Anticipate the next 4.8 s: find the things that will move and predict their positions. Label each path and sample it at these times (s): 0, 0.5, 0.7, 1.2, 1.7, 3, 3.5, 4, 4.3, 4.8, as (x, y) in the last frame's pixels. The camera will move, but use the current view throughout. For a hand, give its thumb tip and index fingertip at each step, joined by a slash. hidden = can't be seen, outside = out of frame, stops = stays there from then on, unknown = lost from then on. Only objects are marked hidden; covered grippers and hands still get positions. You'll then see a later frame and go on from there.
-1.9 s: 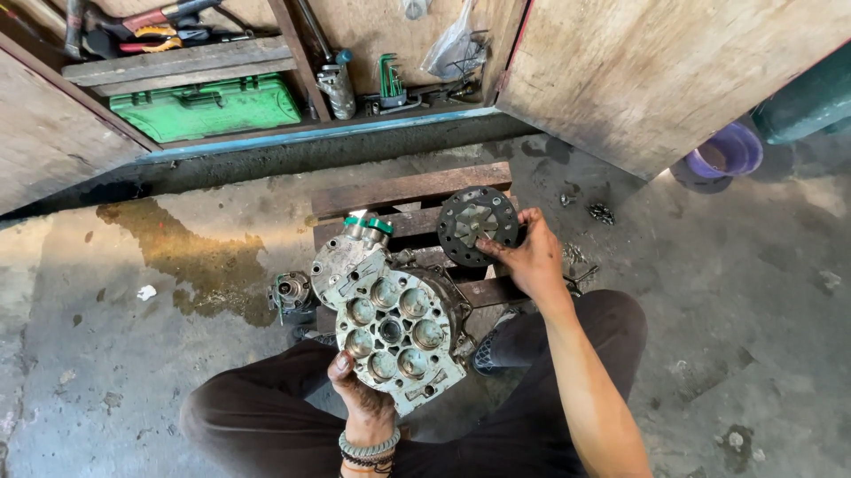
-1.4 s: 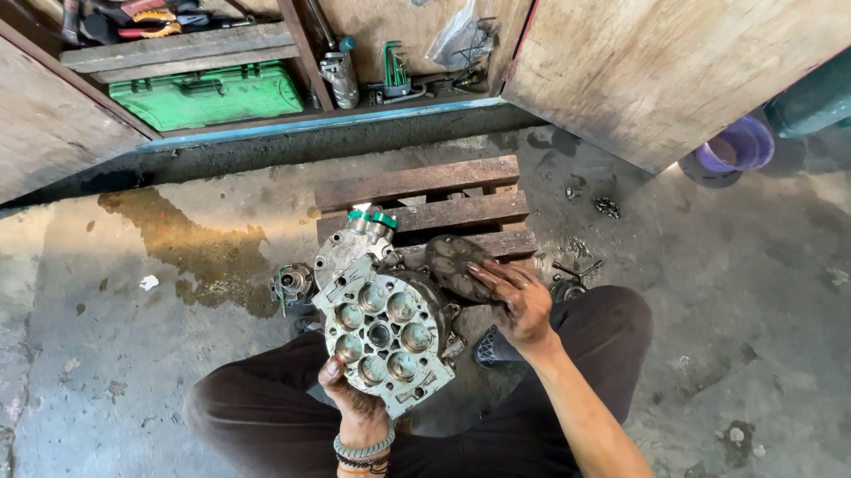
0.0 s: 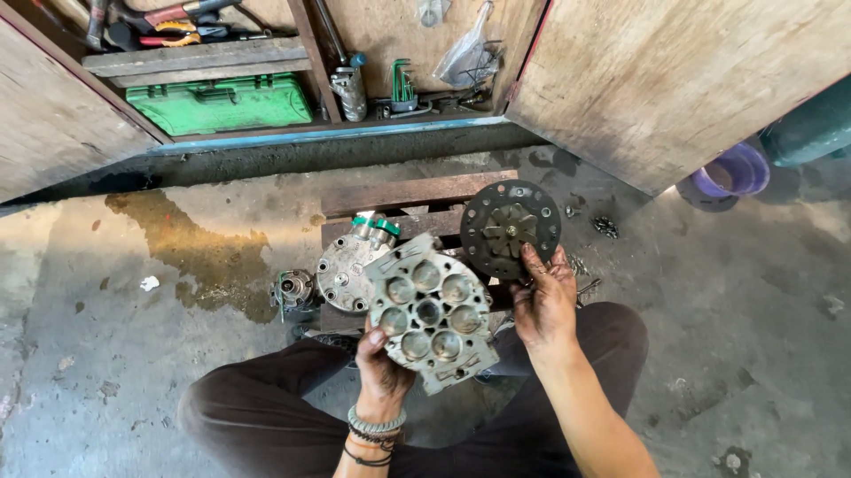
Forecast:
silver compressor cylinder block: (429, 315) (497, 281) (499, 270) (496, 265) (497, 261) (491, 259) (477, 273) stops
dark round valve plate: (511, 230) (537, 206) (540, 199) (537, 198) (541, 200) (562, 189) (535, 225) (514, 251) (519, 251) (505, 259)
left hand: (381, 335)/(392, 294) (462, 282)/(431, 251) (464, 270)/(441, 244) (462, 261)/(445, 240) (466, 244)/(449, 251) (460, 247)/(446, 262) (444, 268)/(426, 246) (453, 294)/(442, 255) (434, 296)/(428, 261) (443, 297)/(438, 262)
right hand: (528, 254)/(536, 236) (544, 222)/(552, 219) (545, 218)/(555, 217) (542, 215)/(555, 214) (546, 215)/(557, 219) (576, 204)/(596, 208) (558, 240)/(577, 228) (537, 259)/(556, 238) (556, 256)/(569, 234) (544, 261)/(552, 238)

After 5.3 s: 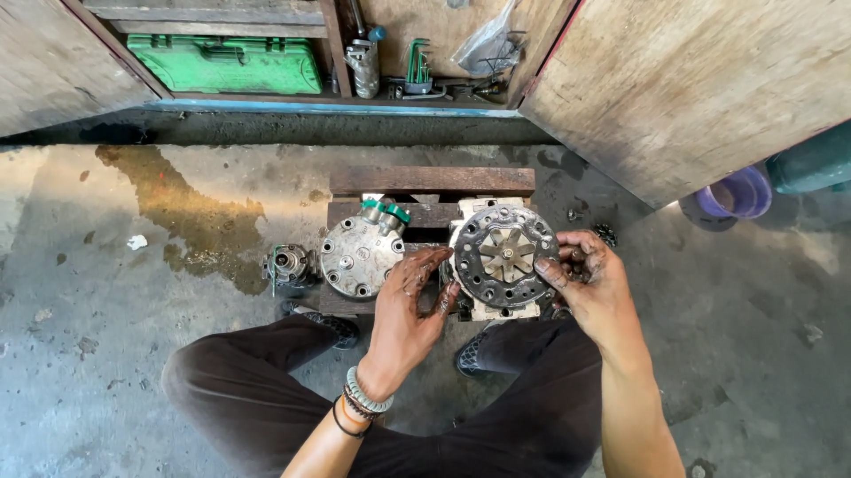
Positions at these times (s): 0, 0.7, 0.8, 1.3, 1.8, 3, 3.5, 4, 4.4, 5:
dark round valve plate: (505, 255) (512, 262) (518, 264) (561, 252) (547, 255) (516, 235) (499, 247) (496, 254) (497, 254) (503, 252)
left hand: (459, 284)/(452, 249) (459, 290)/(453, 256) (456, 290)/(450, 256) (444, 291)/(441, 260) (480, 270)/(475, 244) (460, 239)/(467, 230) (435, 258)/(460, 244) (432, 270)/(459, 254) (427, 270)/(460, 257) (440, 265)/(455, 257)
right hand: (541, 264)/(559, 240) (551, 271)/(562, 253) (555, 273)/(564, 255) (597, 272)/(600, 256) (586, 276)/(591, 258) (568, 230)/(567, 229) (555, 248)/(544, 248) (546, 262)/(538, 251) (545, 258)/(539, 249) (551, 254)/(549, 246)

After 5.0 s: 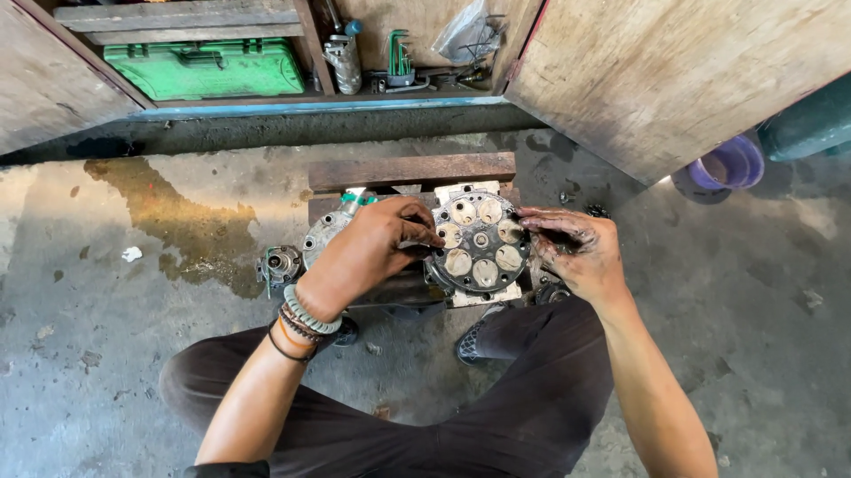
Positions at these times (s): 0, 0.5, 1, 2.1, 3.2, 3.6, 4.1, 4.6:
left hand: (417, 257)/(431, 248) (405, 266)/(426, 246) (419, 273)/(432, 245) (432, 266)/(428, 230) (443, 270)/(433, 224) (442, 273)/(432, 228) (447, 276)/(433, 234) (442, 272)/(430, 231)
right hand: (529, 239)/(526, 231) (528, 238)/(523, 227) (515, 241)/(518, 227) (512, 260)/(523, 232) (510, 266)/(521, 210) (505, 273)/(518, 213) (506, 265)/(507, 208) (503, 270)/(514, 201)

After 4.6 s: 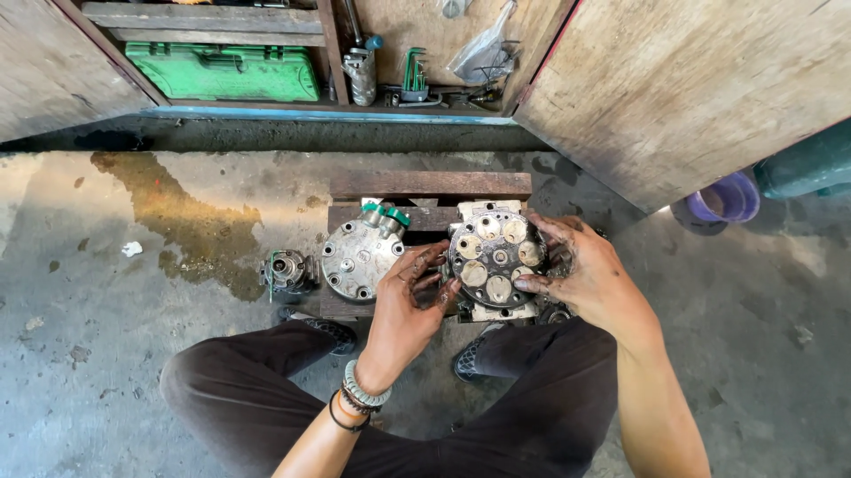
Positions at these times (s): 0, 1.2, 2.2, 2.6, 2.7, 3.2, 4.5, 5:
left hand: (463, 284)/(453, 243) (453, 276)/(449, 240) (441, 236)/(444, 250) (445, 245)/(453, 233) (446, 247)/(456, 236) (447, 245)/(459, 227) (447, 273)/(457, 243) (472, 288)/(459, 231)
right hand: (520, 286)/(534, 220) (511, 288)/(532, 226) (547, 278)/(546, 283) (548, 295)/(540, 288) (547, 292)/(540, 285) (548, 274)/(541, 267) (553, 283)/(532, 268) (553, 286)/(534, 275)

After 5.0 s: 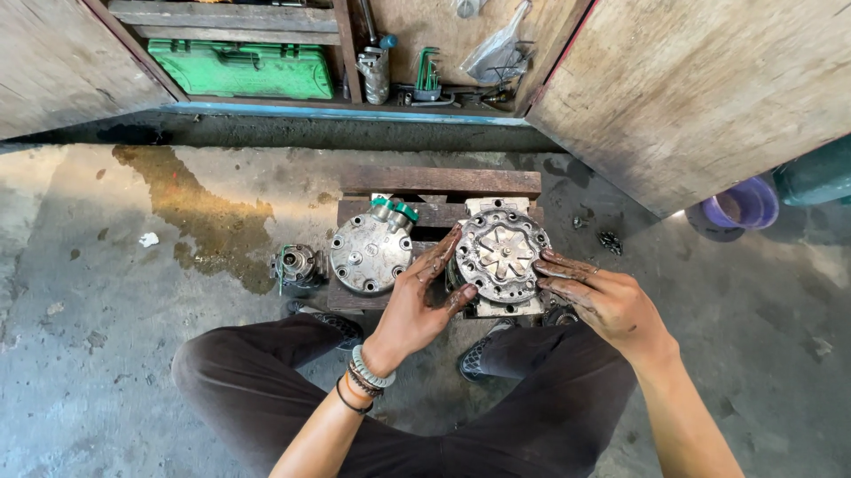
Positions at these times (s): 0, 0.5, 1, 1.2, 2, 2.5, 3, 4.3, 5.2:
left hand: (477, 291)/(465, 234) (475, 289)/(464, 232) (473, 290)/(463, 234) (473, 289)/(462, 233) (473, 286)/(464, 230) (461, 277)/(460, 230) (474, 280)/(471, 226) (468, 285)/(465, 231) (467, 268)/(462, 237)
right hand: (559, 291)/(541, 279) (554, 294)/(542, 286) (545, 266)/(551, 238) (550, 252)/(548, 235) (546, 249)/(549, 233) (548, 233)/(549, 225) (549, 249)/(552, 236) (544, 255)/(548, 240) (549, 256)/(556, 242)

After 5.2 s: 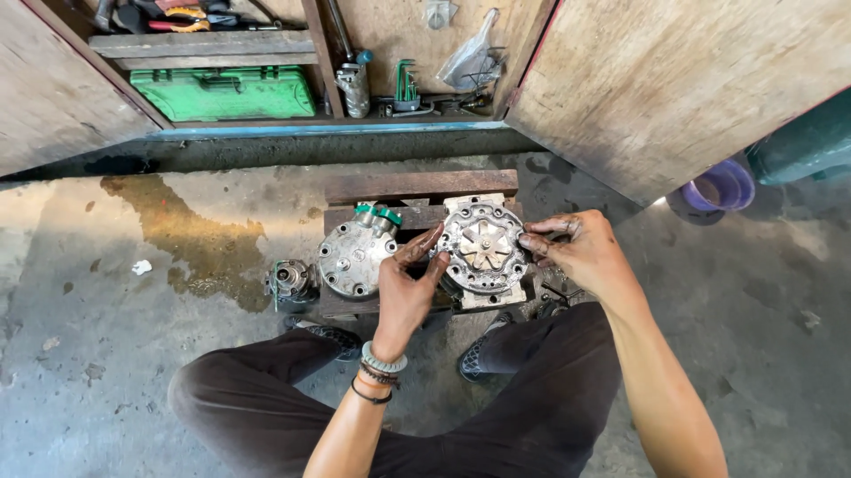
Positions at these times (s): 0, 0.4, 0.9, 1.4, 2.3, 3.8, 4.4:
dark round valve plate: (484, 247) (485, 243) (487, 239) (470, 243) (476, 246) (532, 224) (494, 247)
left hand: (450, 259)/(443, 229) (447, 247)/(443, 229) (451, 244)/(446, 219) (481, 322)/(442, 232) (472, 299)/(443, 238) (474, 301)/(446, 241) (478, 294)/(447, 236)
right hand: (528, 243)/(534, 229) (522, 240)/(532, 228) (525, 239)/(531, 228) (462, 301)/(463, 201) (477, 311)/(458, 217) (553, 259)/(517, 180) (497, 301)/(470, 209)

